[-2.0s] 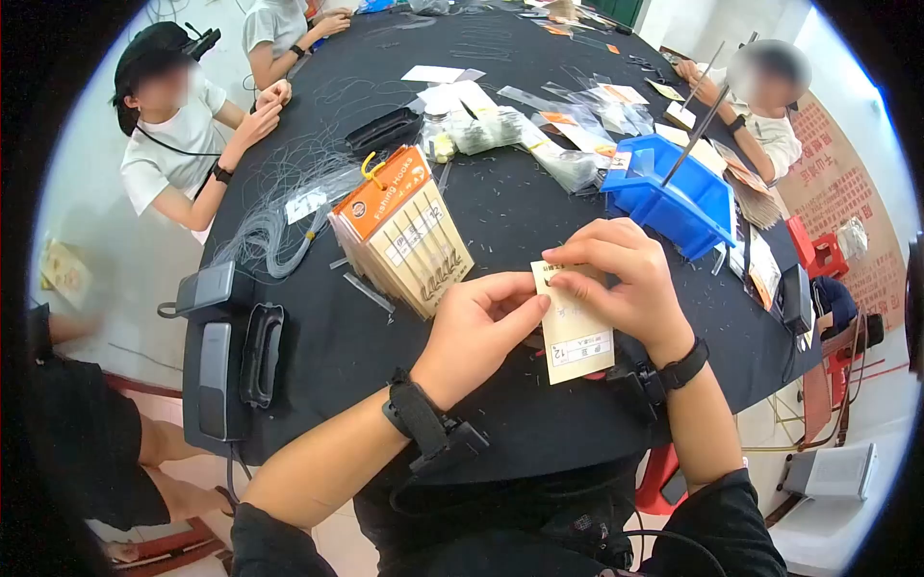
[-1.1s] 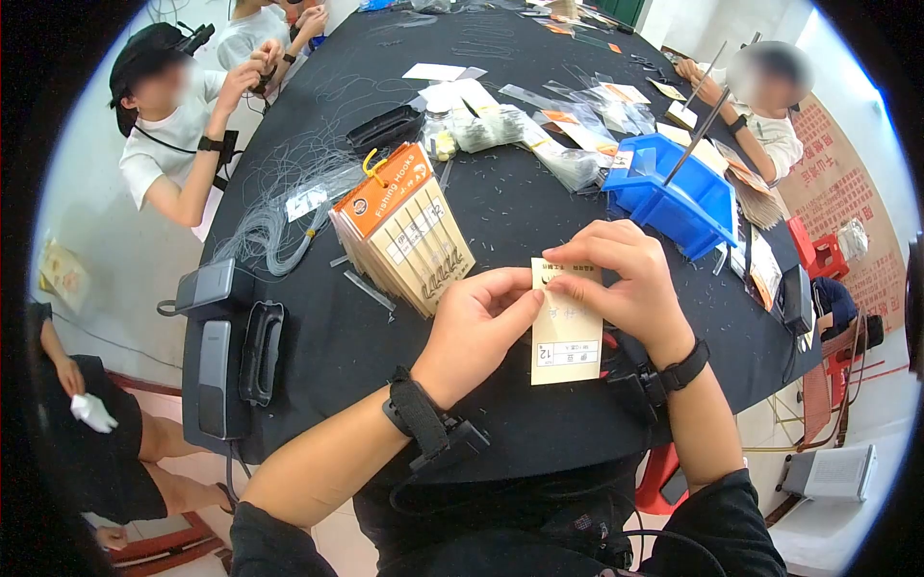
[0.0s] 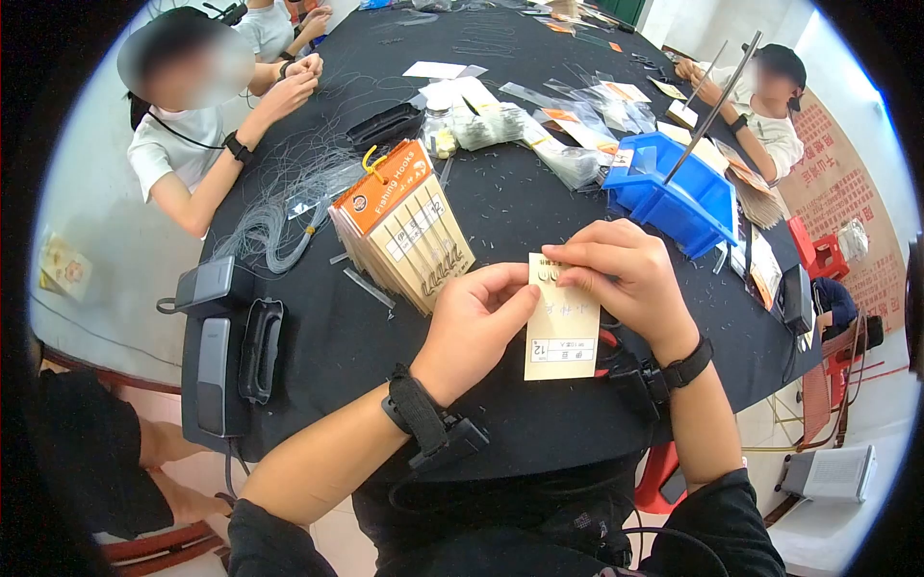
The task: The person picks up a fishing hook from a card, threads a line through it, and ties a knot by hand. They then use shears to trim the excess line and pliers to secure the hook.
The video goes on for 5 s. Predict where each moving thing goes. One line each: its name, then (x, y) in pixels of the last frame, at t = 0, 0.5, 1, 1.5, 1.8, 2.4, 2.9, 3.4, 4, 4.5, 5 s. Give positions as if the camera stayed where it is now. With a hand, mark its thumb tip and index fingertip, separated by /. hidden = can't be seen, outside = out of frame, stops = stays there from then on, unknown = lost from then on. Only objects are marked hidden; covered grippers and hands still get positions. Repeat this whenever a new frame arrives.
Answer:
cream fishing hook card: (562, 319) (561, 317) (556, 312) (556, 314) (555, 314) (558, 304) (551, 298) (540, 283) (523, 261) (519, 254) (523, 242)
left hand: (536, 288)/(550, 278) (538, 288)/(549, 277) (530, 284)/(544, 273) (530, 284)/(544, 272) (530, 285)/(544, 272) (525, 280)/(540, 270) (522, 274)/(537, 264) (510, 280)/(515, 239) (502, 279)/(509, 230) stops
right hand: (562, 282)/(557, 252) (562, 282)/(555, 250) (571, 280)/(558, 245) (570, 287)/(563, 255) (575, 277)/(565, 251) (589, 251)/(572, 219) (608, 212)/(590, 187) (522, 40)/(508, 38) (526, 71)/(509, 64) (506, 60)/(507, 37) (493, 54)/(503, 39)

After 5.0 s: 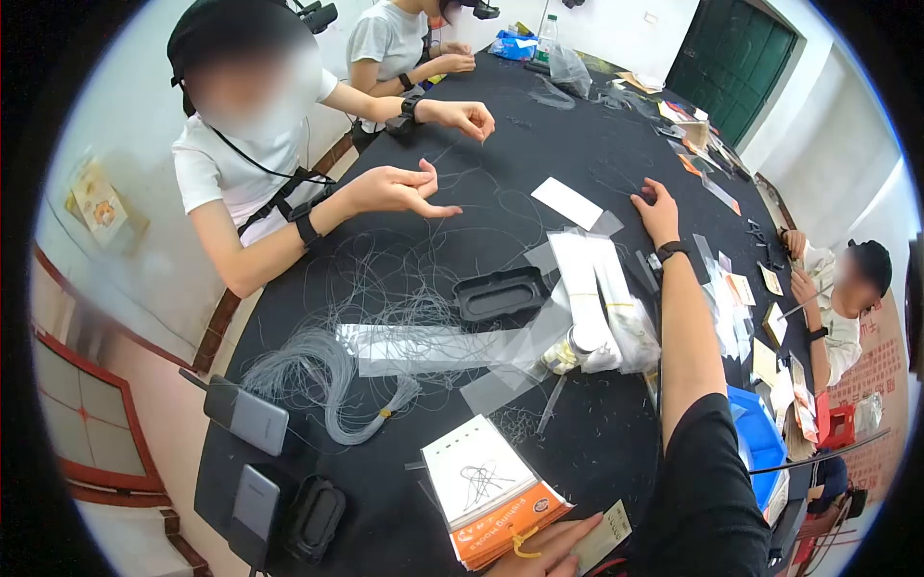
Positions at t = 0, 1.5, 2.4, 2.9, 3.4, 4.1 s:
thin fishing line with hook: hidden (643, 194) hidden hidden outside outside
right hand: (630, 195)/(645, 178) (661, 194)/(662, 199) (754, 237)/(760, 253) outside outside (722, 574)/(777, 527)

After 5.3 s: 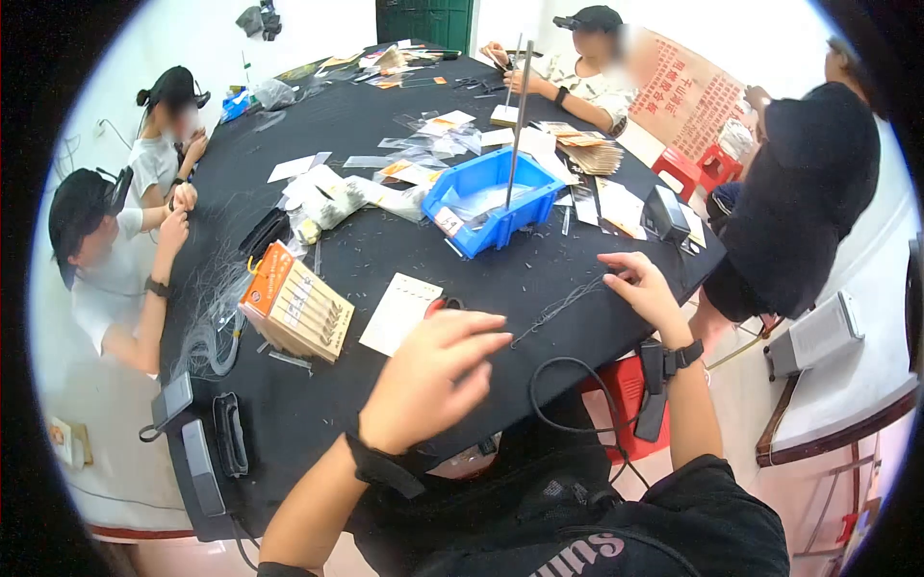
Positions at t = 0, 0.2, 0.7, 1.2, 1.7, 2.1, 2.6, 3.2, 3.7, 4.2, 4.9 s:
thin fishing line with hook: (559, 307) (566, 304) (559, 308) (536, 319) (548, 340) (548, 338) (547, 339) (551, 332) (546, 326) (544, 327) (542, 337)
left hand: (483, 371)/(506, 338) (522, 393)/(534, 345) (519, 421)/(532, 372) (493, 456)/(488, 412) (480, 459)/(463, 429) (480, 459)/(464, 426) (480, 456)/(463, 428) stops
right hand: (607, 280)/(604, 262) (602, 285)/(601, 274) (627, 316)/(627, 306) (623, 313)/(624, 305) (632, 294)/(632, 290) (637, 284)/(634, 282) (651, 273)/(645, 272) (654, 254)/(648, 257) (622, 287)/(622, 267) (591, 321)/(598, 315) (579, 328)/(584, 316)

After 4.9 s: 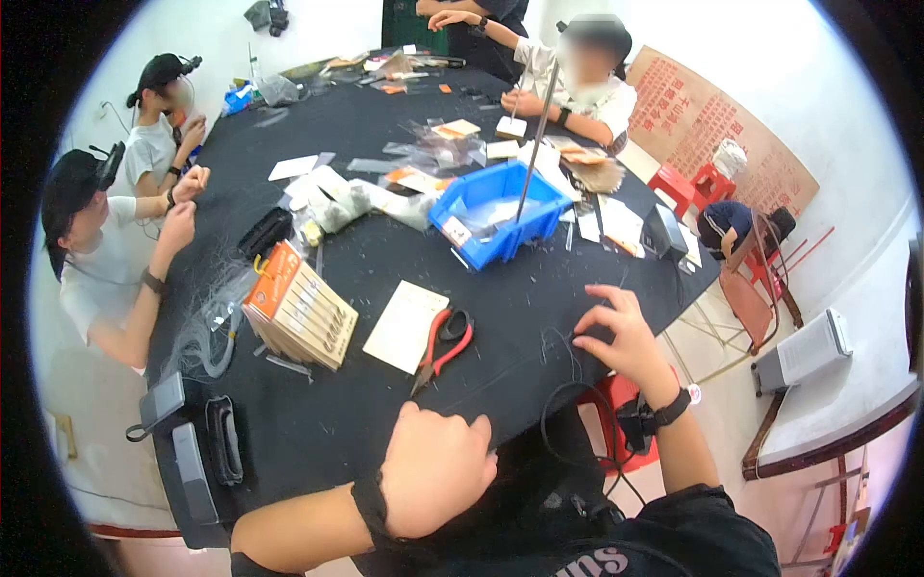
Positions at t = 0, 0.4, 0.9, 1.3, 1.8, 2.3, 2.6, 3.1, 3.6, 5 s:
thin fishing line with hook: (552, 351) (551, 349) hidden hidden hidden (582, 362) (581, 349) (569, 353) (563, 354) (588, 382)
thin fishing line with hook: hidden hidden hidden hidden hidden hidden (607, 294) (619, 267) (605, 277) (632, 295)
left hand: (494, 463)/(474, 436) (489, 435)/(470, 411) (578, 361)/(564, 345) (572, 345)/(557, 331) (566, 342)/(561, 337) (566, 347)/(562, 333) (544, 345)/(544, 331) (525, 450)/(530, 439) (488, 438)/(499, 434) (545, 397)/(567, 350)
right hand: (584, 342)/(589, 331) (579, 337)/(587, 330) (580, 341)/(584, 336) (584, 342)/(583, 338) (585, 335)/(587, 334) (586, 329)/(587, 328) (629, 283)/(625, 289) (708, 163)/(695, 162) (679, 162)/(663, 166) (722, 185)/(715, 185)

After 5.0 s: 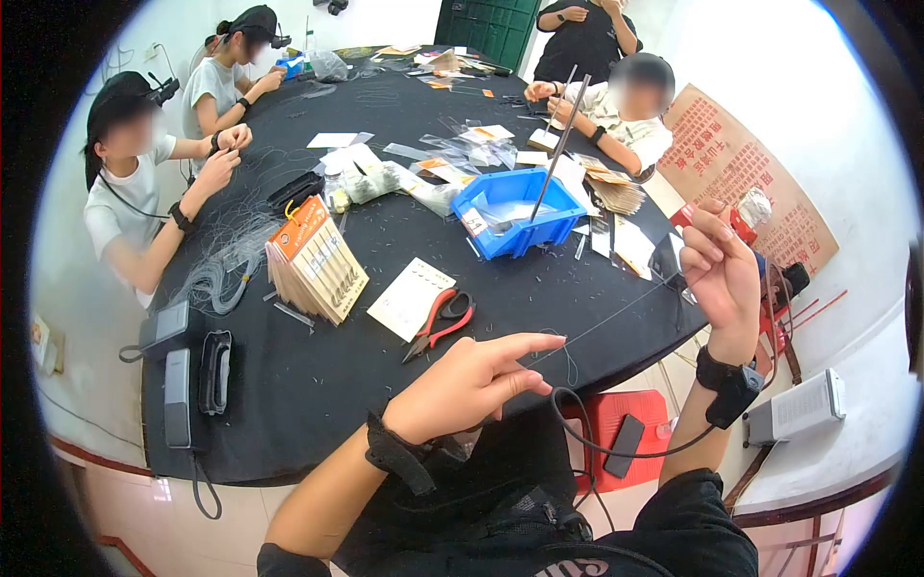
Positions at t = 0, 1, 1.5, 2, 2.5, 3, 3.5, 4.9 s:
thin fishing line with hook: (569, 359) (585, 339) (585, 339) (540, 332) (512, 345) (504, 360) (524, 356) (462, 350)
thin fishing line with hook: (630, 306) (605, 313) (538, 305) (561, 301) stops
left hand: (529, 377)/(557, 337) (557, 295)/(537, 266) (528, 289)/(527, 279) (510, 424)/(525, 369) (455, 452)/(461, 388) (434, 457)/(444, 396) (519, 391)/(520, 372) (473, 406)/(476, 379)
right hand: (724, 208)/(717, 206) (676, 247)/(666, 249) (558, 294)/(556, 286) (565, 365)/(580, 353) (585, 345)/(598, 338) (597, 340)/(609, 330) (566, 352)/(570, 342) (574, 354)/(580, 317)

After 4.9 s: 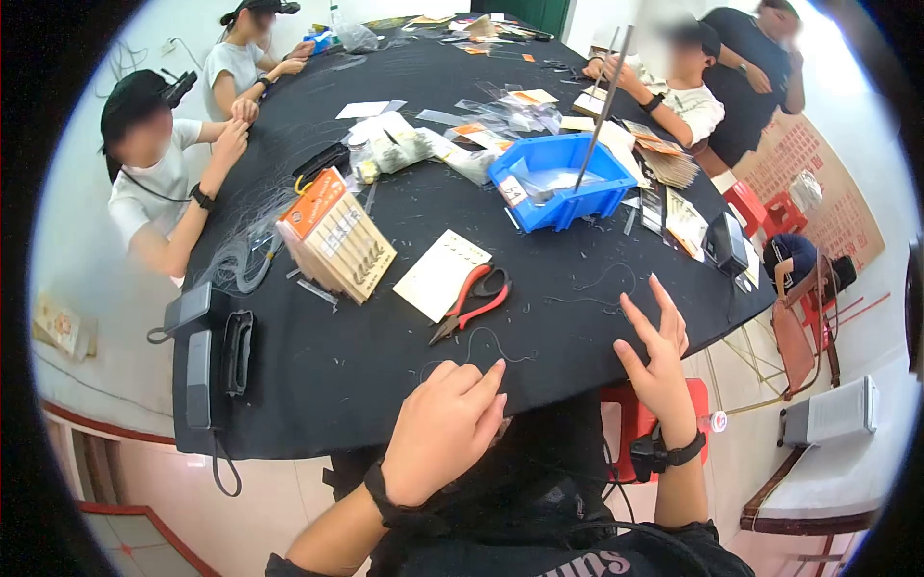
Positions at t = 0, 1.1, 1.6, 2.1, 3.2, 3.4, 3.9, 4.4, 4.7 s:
thin fishing line with hook: (491, 336) (466, 352) (473, 343) (483, 327) (507, 408) (505, 410) (498, 410) stops
left hand: (499, 399)/(505, 370) outside/(528, 532) (432, 378)/(429, 348) (446, 371)/(441, 364) (495, 410)/(493, 406) (492, 411)/(490, 407) (490, 414)/(490, 398) stops
right hand: (617, 344)/(626, 301) (538, 341)/(533, 326) (533, 356)/(544, 350) (550, 347)/(556, 342) (517, 401)/(522, 365) (517, 402)/(520, 368) (511, 408)/(516, 377) stops

